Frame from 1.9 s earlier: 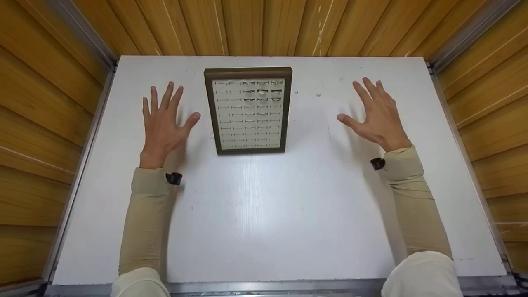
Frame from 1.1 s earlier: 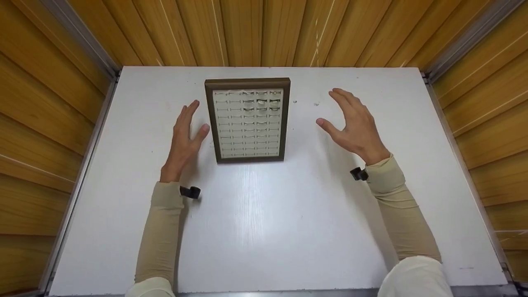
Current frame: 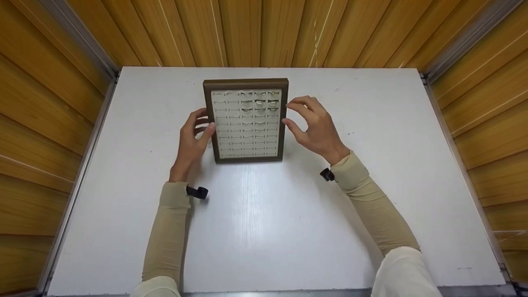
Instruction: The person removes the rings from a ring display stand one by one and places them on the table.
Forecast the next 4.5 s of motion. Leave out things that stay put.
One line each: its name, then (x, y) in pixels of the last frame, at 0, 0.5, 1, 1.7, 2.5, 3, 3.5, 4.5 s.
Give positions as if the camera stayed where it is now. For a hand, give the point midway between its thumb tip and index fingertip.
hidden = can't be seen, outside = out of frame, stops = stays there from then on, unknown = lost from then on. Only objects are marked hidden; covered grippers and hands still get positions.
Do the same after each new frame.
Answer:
thin metal ring: (273, 110) (273, 110) (272, 110) (272, 111) (276, 114) (285, 118) (295, 120) (304, 131)
right hand: (289, 115) (279, 115) (277, 111) (277, 113) (281, 119) (289, 122) (301, 127) (309, 135)

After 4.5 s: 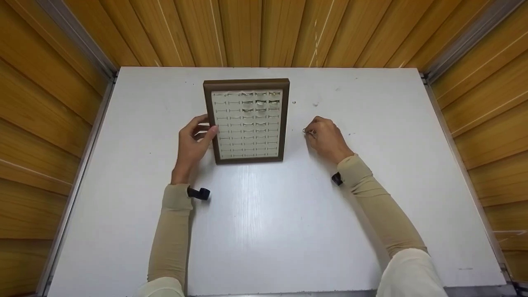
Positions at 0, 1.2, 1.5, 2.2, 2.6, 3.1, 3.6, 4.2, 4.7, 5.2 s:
chunky metal ring: (274, 102) (274, 102) (274, 102) (274, 102) (273, 103) (273, 103) (273, 102) (275, 104) (286, 104) (305, 107)
right hand: (310, 136) (308, 124) (305, 117) (284, 109) (277, 107) (279, 106) (280, 105) (281, 108) (293, 108) (310, 114)

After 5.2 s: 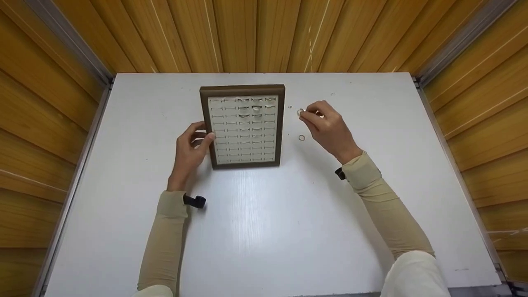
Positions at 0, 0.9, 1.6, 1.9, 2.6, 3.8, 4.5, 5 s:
chunky metal ring: (300, 112) (313, 130) (310, 136) stops
right hand: (305, 118) (317, 136) (315, 140) (315, 141) (316, 134) (292, 109) (276, 104) (274, 103)

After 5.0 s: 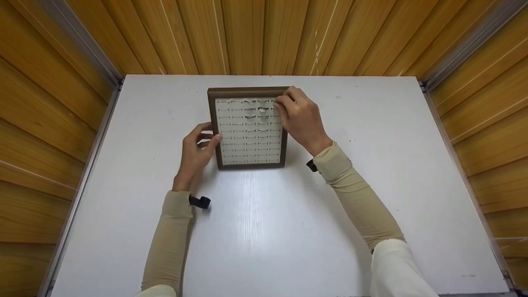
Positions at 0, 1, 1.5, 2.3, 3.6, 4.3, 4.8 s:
metal band ring: (276, 102) (277, 102) (288, 105) (316, 121) (324, 138) stops
right hand: (280, 105) (282, 108) (292, 111) (321, 126) (329, 143) (328, 139) (316, 129)

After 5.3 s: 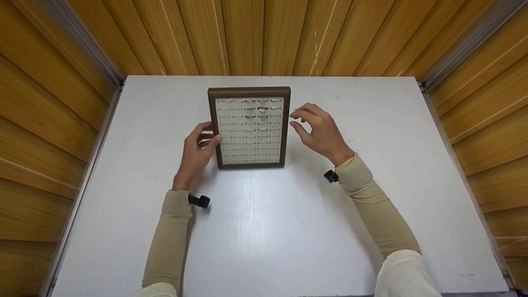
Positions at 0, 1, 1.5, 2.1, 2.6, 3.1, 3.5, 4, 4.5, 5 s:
thin metal ring: (263, 117) (263, 117) (263, 117) (262, 118) (264, 122) (274, 132) (286, 138) (301, 143) (306, 146) (309, 147)
right hand: (295, 123) (269, 122) (268, 121) (268, 122) (268, 126) (277, 135) (292, 143) (306, 149) (310, 151) (312, 151)

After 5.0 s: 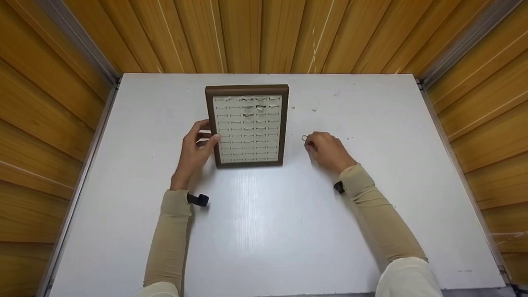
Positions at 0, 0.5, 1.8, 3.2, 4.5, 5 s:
ring with pale stone: (261, 108) (261, 108) (261, 108) (259, 109) (279, 111) (297, 116)
right hand: (311, 149) (308, 136) (272, 112) (265, 109) (285, 117) (303, 122)

